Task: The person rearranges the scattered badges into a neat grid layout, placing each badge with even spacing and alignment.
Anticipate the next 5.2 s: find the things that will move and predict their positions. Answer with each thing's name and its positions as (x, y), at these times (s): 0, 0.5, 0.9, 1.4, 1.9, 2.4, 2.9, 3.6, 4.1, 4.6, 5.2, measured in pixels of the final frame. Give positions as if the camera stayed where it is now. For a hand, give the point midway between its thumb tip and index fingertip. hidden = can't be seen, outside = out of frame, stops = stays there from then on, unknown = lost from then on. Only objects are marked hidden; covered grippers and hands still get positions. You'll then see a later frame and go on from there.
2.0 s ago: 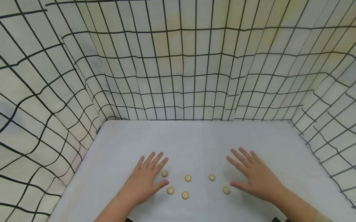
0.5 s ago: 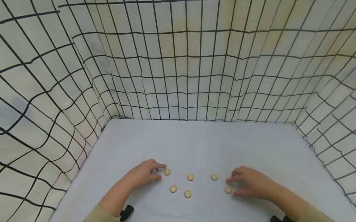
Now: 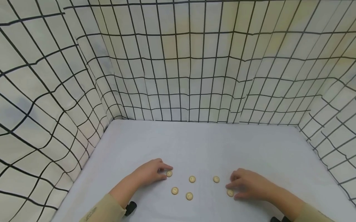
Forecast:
round gold badge: (230, 193) (230, 193) (230, 193) (223, 178) (206, 158) (192, 147) (187, 141) stops
right hand: (222, 192) (221, 192) (222, 192) (215, 178) (198, 159) (184, 148) (179, 141) (178, 139) (181, 137) (192, 145) (206, 163)

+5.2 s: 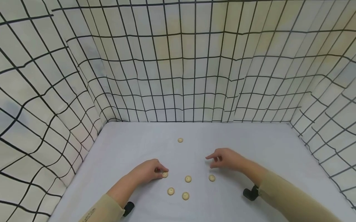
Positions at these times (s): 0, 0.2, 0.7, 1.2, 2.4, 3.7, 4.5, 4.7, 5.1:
round gold badge: (212, 178) (212, 178) (212, 178) (212, 178) (212, 174) (199, 143) (197, 140) stops
right hand: (201, 163) (204, 167) (205, 176) (204, 178) (205, 174) (193, 144) (190, 140) stops

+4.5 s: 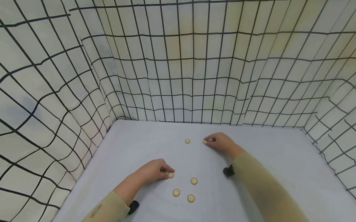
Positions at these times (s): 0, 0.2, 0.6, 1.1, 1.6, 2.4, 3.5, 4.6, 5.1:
round gold badge: (194, 181) (194, 181) (194, 181) (194, 181) (194, 181) (194, 181) (194, 181) (206, 164) (216, 153)
right hand: (198, 142) (198, 142) (199, 142) (201, 149) (198, 162) (189, 177) (187, 181) (198, 165) (208, 153)

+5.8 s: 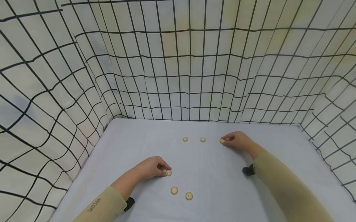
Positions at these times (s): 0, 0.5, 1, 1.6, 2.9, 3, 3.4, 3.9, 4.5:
round gold badge: (189, 196) (189, 196) (189, 196) (189, 196) (189, 196) (189, 196) (189, 197) (190, 197) (193, 188)
right hand: (215, 141) (215, 140) (215, 140) (209, 143) (183, 192) (182, 194) (181, 196) (182, 197) (186, 188)

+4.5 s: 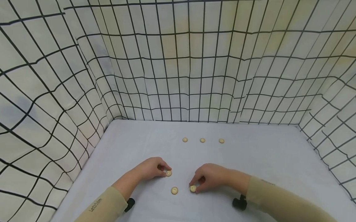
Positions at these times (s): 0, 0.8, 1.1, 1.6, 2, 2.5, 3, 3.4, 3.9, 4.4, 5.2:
round gold badge: (193, 188) (210, 166) (217, 157) (224, 149) stops
right hand: (186, 188) (203, 166) (210, 158) (217, 150) (217, 151) (217, 151) (217, 151) (216, 150) (207, 156) (186, 172) (169, 189)

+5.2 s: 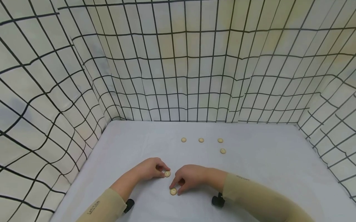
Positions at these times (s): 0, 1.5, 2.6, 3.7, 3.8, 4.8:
round gold badge: (173, 192) (176, 188) (203, 153) (202, 150) stops
right hand: (167, 190) (169, 188) (195, 154) (195, 150) stops

